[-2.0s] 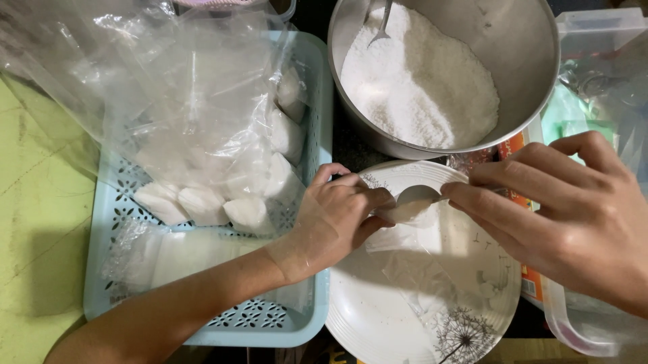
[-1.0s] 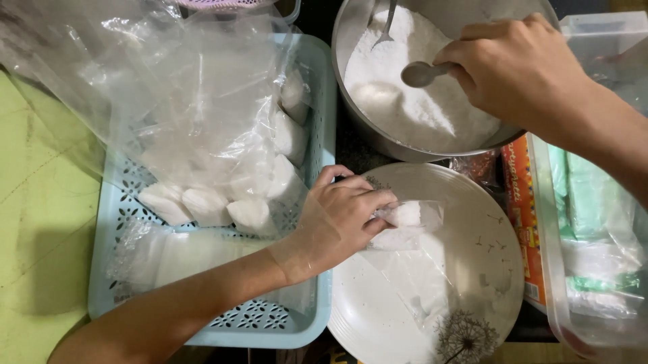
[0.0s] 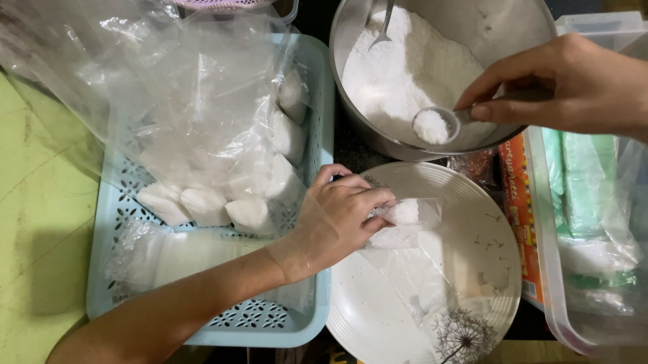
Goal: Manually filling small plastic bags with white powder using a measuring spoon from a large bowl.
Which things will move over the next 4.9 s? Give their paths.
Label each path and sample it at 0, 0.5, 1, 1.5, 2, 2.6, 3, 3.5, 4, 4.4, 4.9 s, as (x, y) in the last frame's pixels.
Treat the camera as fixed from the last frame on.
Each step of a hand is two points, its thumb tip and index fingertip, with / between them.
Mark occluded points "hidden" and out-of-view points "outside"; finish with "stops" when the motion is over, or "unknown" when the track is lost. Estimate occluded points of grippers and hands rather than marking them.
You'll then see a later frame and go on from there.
gray measuring spoon: (461, 116) (472, 185) (441, 192) (430, 228) (422, 231) (428, 76) (430, 124) (446, 117) (466, 117) (463, 166) (460, 181)
left hand: (395, 219)/(389, 209) (396, 221)/(362, 221) (402, 223)/(394, 206) (404, 221)/(384, 206) (396, 219)/(386, 206) (392, 225)/(386, 212) (392, 224)/(384, 213) (392, 224)/(384, 213) (396, 226)/(383, 213) (399, 225)/(380, 214) (399, 222)/(378, 216)
right hand: (476, 119)/(462, 111) (485, 199)/(466, 173) (458, 191)/(458, 180) (443, 232)/(436, 204) (434, 230)/(431, 218) (446, 67)/(431, 66) (442, 120)/(442, 119) (467, 110)/(457, 111) (481, 121)/(474, 111) (478, 178)/(466, 157) (481, 190)/(464, 168)

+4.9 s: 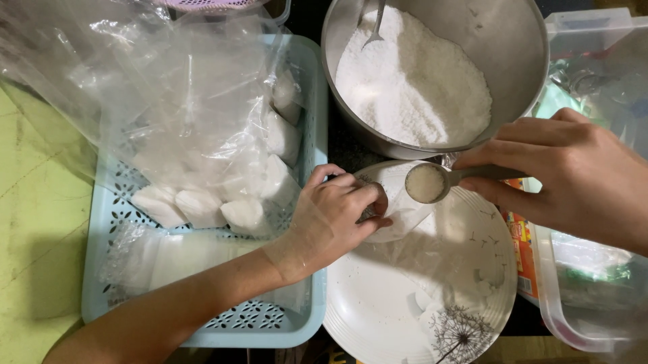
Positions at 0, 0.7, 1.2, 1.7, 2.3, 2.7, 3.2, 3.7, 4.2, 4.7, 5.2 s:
gray measuring spoon: (454, 177) (433, 188) (451, 92) (412, 97) (442, 113) (456, 151) (442, 177) (437, 187) (421, 66) (427, 130) (450, 122)
right hand: (475, 186)/(458, 164) (458, 188)/(448, 180) (464, 90)/(463, 82) (435, 89)/(417, 94) (458, 113)/(452, 112) (471, 165)/(461, 139) (461, 179)/(456, 165) (462, 189)/(450, 176) (445, 59)/(422, 55) (439, 126)/(435, 123) (467, 141)/(449, 116)

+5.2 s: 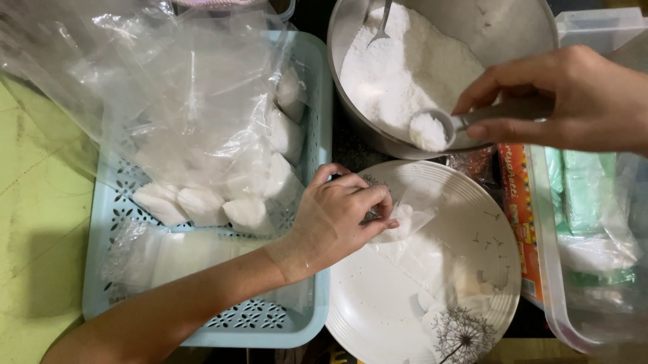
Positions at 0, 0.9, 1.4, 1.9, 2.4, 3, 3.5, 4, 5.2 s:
gray measuring spoon: (461, 121) (447, 186) (460, 87) (427, 95) (443, 108) (466, 139) (452, 178) (436, 190) (455, 188)
left hand: (399, 223)/(382, 214) (402, 226)/(379, 215) (394, 224)/(382, 217) (396, 224)/(381, 216) (396, 225)/(379, 218) (400, 225)/(378, 215) (396, 224)/(374, 214) (401, 227)/(377, 212) (403, 208)/(378, 204)
right hand: (478, 141)/(459, 115) (476, 181)/(460, 173) (482, 83)/(482, 75) (444, 84)/(431, 88) (459, 104)/(451, 102) (483, 150)/(466, 130) (471, 186)/(454, 168) (463, 187)/(451, 180) (442, 206)/(473, 210)

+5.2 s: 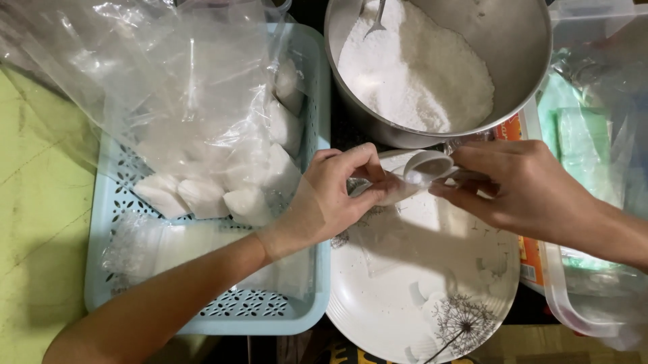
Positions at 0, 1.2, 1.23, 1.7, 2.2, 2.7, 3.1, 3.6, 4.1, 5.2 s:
gray measuring spoon: (451, 172) (446, 172) (446, 172) (479, 162) (433, 180) (415, 182) (426, 167) (428, 174) (462, 175) (424, 210)
long clear plastic bag: (397, 202) (405, 190) (407, 188) (439, 208) (398, 196) (405, 209) (397, 202) (398, 203) (401, 211) (389, 204)
left hand: (400, 191)/(375, 188) (407, 201)/(408, 179) (407, 205)/(406, 181) (399, 195)/(396, 198) (393, 202)/(396, 173) (392, 207)/(393, 157) (376, 175)/(386, 159) (368, 185)/(371, 183) (374, 194)/(377, 187) (396, 182)/(398, 176)
right hand: (438, 190)/(469, 194) (431, 190)/(436, 190) (430, 190)/(435, 188) (450, 187)/(442, 167) (417, 199)/(406, 189) (412, 206)/(402, 190) (410, 196)/(409, 186) (423, 196)/(422, 168) (432, 218)/(431, 175) (413, 236)/(412, 237)

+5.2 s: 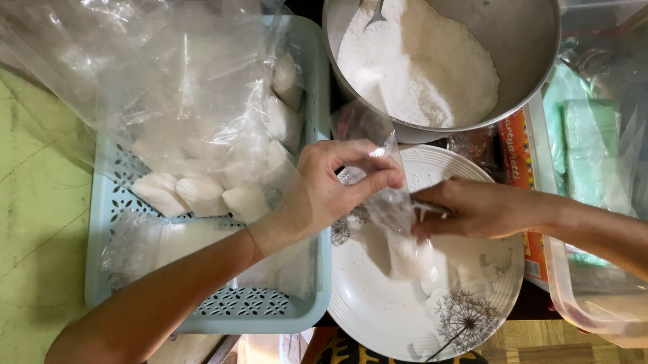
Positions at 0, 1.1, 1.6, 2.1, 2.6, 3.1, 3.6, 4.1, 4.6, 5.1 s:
gray measuring spoon: (427, 207) (428, 166) (454, 181) (484, 213) (451, 211) (455, 208) (479, 55) (403, 59) (436, 84) (460, 131)
long clear plastic bag: (391, 202) (397, 215) (398, 219) (402, 225) (401, 225) (405, 227) (405, 224) (406, 218) (403, 216) (402, 214)
left hand: (399, 181)/(401, 175) (403, 189)/(400, 175) (399, 208)/(392, 186) (395, 203)/(381, 191) (397, 207)/(388, 200) (391, 206)/(388, 205) (388, 203)/(387, 197) (392, 201)/(390, 194) (395, 199)/(392, 189) (393, 196)/(390, 183)
right hand: (416, 234)/(415, 235) (418, 198)/(440, 188) (415, 199)/(423, 182) (427, 224)/(435, 187) (445, 211)/(444, 199) (429, 249)/(432, 198) (487, 64)/(483, 40) (449, 37)/(403, 53) (460, 85)/(440, 76) (480, 140)/(453, 118)

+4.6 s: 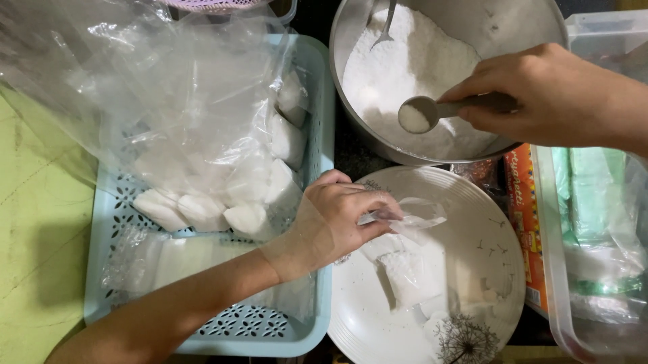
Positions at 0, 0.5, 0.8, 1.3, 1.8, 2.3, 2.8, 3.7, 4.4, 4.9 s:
gray measuring spoon: (443, 109) (467, 166) (465, 187) (444, 198) (457, 132) (424, 85) (452, 119) (480, 176) (452, 194) (443, 205)
left hand: (398, 225)/(396, 216) (396, 222)/(394, 209) (402, 218)/(394, 209) (403, 222)/(396, 206) (398, 217)/(393, 205) (403, 221)/(397, 208) (401, 221)/(398, 206) (408, 220)/(398, 204) (405, 221)/(396, 200) (403, 218)/(387, 207)
right hand: (468, 113)/(447, 101) (488, 177)/(460, 152) (493, 188)/(465, 169) (482, 190)/(460, 192) (493, 130)/(483, 126) (445, 72)/(422, 77) (465, 125)/(457, 113) (489, 195)/(477, 162) (473, 192)/(472, 178) (476, 210)/(457, 195)

